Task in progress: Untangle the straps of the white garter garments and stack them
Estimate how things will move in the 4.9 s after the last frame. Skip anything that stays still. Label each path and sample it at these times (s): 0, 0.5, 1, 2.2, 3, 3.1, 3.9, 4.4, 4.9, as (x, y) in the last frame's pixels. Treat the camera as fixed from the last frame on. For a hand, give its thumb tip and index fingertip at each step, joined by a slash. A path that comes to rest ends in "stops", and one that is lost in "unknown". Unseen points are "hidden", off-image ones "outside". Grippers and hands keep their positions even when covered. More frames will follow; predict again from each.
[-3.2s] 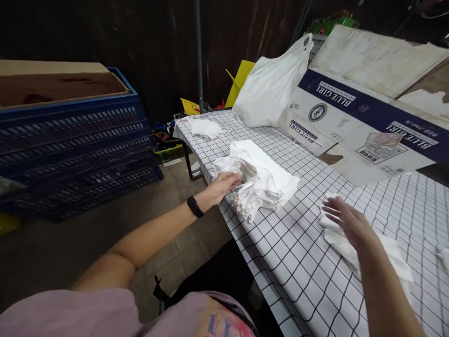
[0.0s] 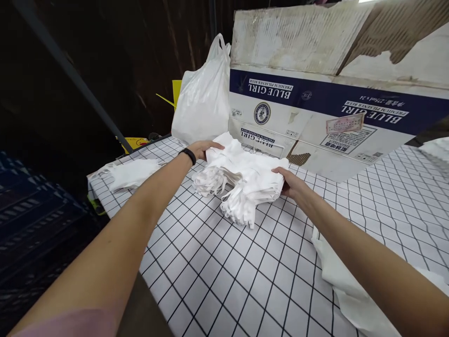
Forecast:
thick stack of white garter garments: (242, 178) (249, 170) stops
right hand: (271, 171)/(274, 172) (274, 166)/(276, 167) (304, 173)/(306, 176) unknown

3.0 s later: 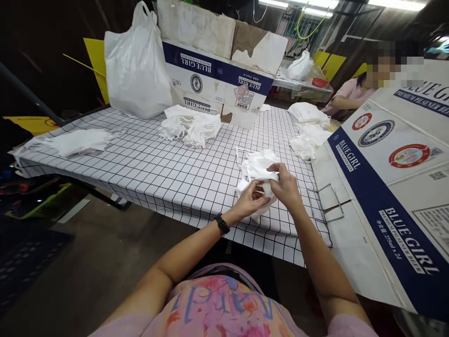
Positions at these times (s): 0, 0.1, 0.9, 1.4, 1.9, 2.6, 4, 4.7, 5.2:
white garter garment with straps: (261, 183) (254, 186) (250, 185) (267, 176) (273, 157) (264, 166) (268, 168) (248, 190) (250, 190)
left hand: (274, 201)/(268, 183) (274, 204)/(269, 180) (252, 171)/(258, 162) (261, 168)/(258, 180) (274, 129)/(277, 140) (273, 132)/(275, 141) (235, 171)/(237, 172) (229, 172)/(232, 171) (232, 175)/(238, 170)
right hand: (270, 181)/(266, 169) (258, 190)/(256, 172) (253, 184)/(251, 189) (284, 164)/(280, 170) (295, 133)/(293, 140) (288, 140)/(295, 132) (311, 166)/(302, 157) (270, 185)/(267, 182) (276, 184)/(276, 185)

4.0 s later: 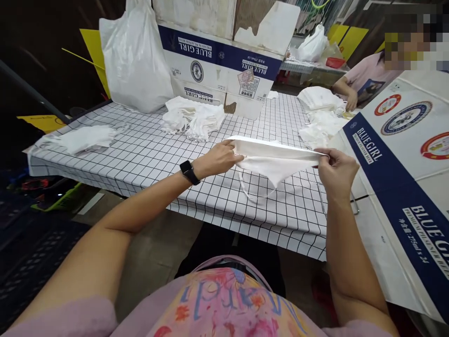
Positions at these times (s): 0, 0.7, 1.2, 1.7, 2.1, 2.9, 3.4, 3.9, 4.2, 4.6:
white garter garment with straps: (275, 161) (254, 184) (256, 184) (260, 181) (265, 178) (266, 186) (259, 170) (270, 170) (269, 164) (241, 187)
left hand: (239, 166)/(241, 167) (234, 166)/(237, 165) (236, 169)/(242, 163) (257, 175)/(251, 175) (246, 164)/(240, 165) (228, 181)/(229, 183) (245, 164)/(243, 167) (243, 152)/(239, 155) (257, 201)/(252, 198) (230, 174)/(225, 170)
right hand: (325, 158)/(313, 149) (277, 178)/(274, 176) (283, 178)/(284, 179) (295, 167)/(296, 170) (305, 162)/(305, 166) (236, 184)/(236, 180) (274, 145)/(268, 141) (307, 128)/(298, 124) (298, 132)/(289, 129) (217, 186)/(213, 187)

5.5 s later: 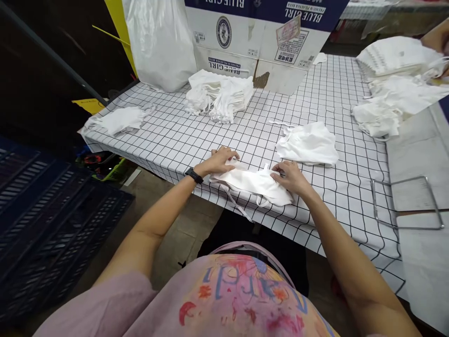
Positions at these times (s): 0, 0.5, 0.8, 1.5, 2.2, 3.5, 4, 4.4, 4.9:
white garter garment with straps: (253, 183) (259, 180) (267, 171) (231, 166) (263, 191) (370, 130) (440, 153) outside (281, 187)
left hand: (234, 167)/(238, 162) (237, 161)/(234, 160) (232, 146)/(227, 144) (251, 147)/(244, 145) (224, 145)/(207, 147) (260, 71)/(236, 57) (279, 57)/(226, 13) (259, 148)/(267, 84) (257, 161)/(256, 160)
right hand: (272, 174)/(272, 173) (293, 167)/(296, 167) (314, 163)/(317, 164) (238, 166)/(238, 162) (318, 196)/(318, 205) outside unknown

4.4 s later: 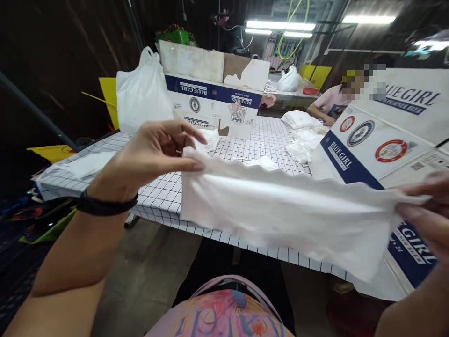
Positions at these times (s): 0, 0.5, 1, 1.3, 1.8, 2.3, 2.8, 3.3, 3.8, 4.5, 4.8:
white garter garment with straps: (288, 213) (248, 207) (244, 184) (245, 178) (252, 175) (271, 210) (245, 194) stops
left hand: (207, 167)/(207, 142) (227, 186)/(225, 186) (224, 170)/(224, 168) (224, 167)/(221, 164) (227, 158)/(218, 156) (215, 174)/(209, 171) (222, 177)/(220, 176) (224, 181)/(224, 178) (218, 192)/(219, 195) (214, 192)/(214, 196) (217, 189)/(220, 189)

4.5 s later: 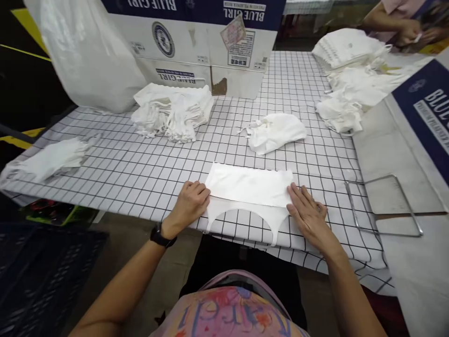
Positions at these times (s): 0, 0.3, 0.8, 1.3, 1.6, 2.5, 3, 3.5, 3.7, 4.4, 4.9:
white garter garment with straps: (249, 190) (250, 189) (247, 189) (246, 189) (250, 189) (249, 193) (251, 203) (248, 197) (251, 196) (249, 196) (251, 210)
left hand: (207, 194)/(209, 198) (211, 188)/(216, 186) (206, 181)/(209, 177) (206, 181)/(209, 171) (208, 186)/(212, 170) (260, 236)/(286, 232) (270, 240)/(286, 232) (272, 242)/(289, 232) (272, 242)/(289, 232) (271, 242)/(288, 225) (272, 244)/(289, 233)
right hand: (290, 204)/(288, 185) (291, 196)/(291, 178) (290, 184)/(289, 170) (284, 192)/(286, 173) (295, 205)/(296, 185) (278, 262)/(272, 262) (297, 333)/(286, 309) outside/(302, 328) outside/(307, 334) (275, 251)/(273, 248) (288, 319)/(283, 324)

